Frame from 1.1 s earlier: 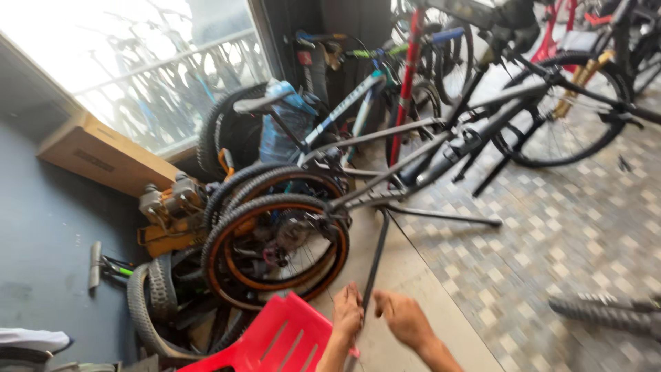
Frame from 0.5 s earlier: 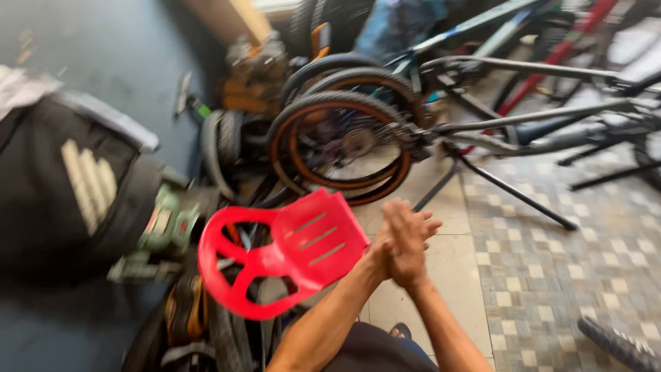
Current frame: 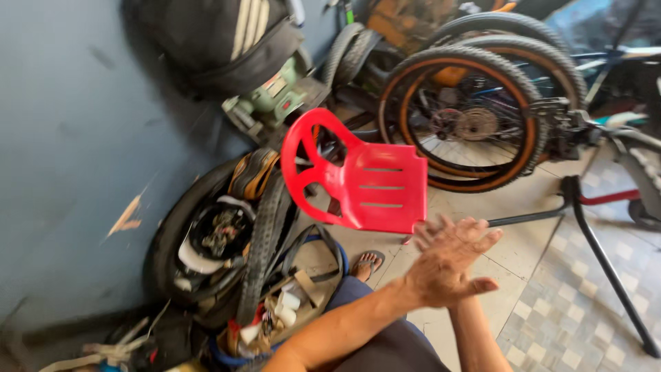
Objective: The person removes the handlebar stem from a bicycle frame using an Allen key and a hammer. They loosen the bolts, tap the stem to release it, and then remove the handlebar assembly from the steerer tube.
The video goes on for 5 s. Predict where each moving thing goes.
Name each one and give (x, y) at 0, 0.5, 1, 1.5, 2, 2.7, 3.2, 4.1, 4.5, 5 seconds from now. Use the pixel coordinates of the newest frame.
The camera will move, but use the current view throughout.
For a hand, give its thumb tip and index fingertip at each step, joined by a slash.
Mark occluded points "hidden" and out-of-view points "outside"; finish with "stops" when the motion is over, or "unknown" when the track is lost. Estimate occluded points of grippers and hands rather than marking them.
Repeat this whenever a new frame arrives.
left hand: (482, 282)/(488, 234) (379, 164)/(394, 167) (373, 219)/(396, 223) (392, 254)/(398, 261) (386, 262)/(393, 269) (378, 285)/(386, 291) (425, 245)/(429, 250) unknown
right hand: (464, 223)/(442, 211) (465, 186)/(421, 189) (410, 210)/(419, 186) (394, 225)/(402, 201) (391, 231)/(399, 207) (385, 249)/(394, 221) (443, 205)/(451, 211) unknown

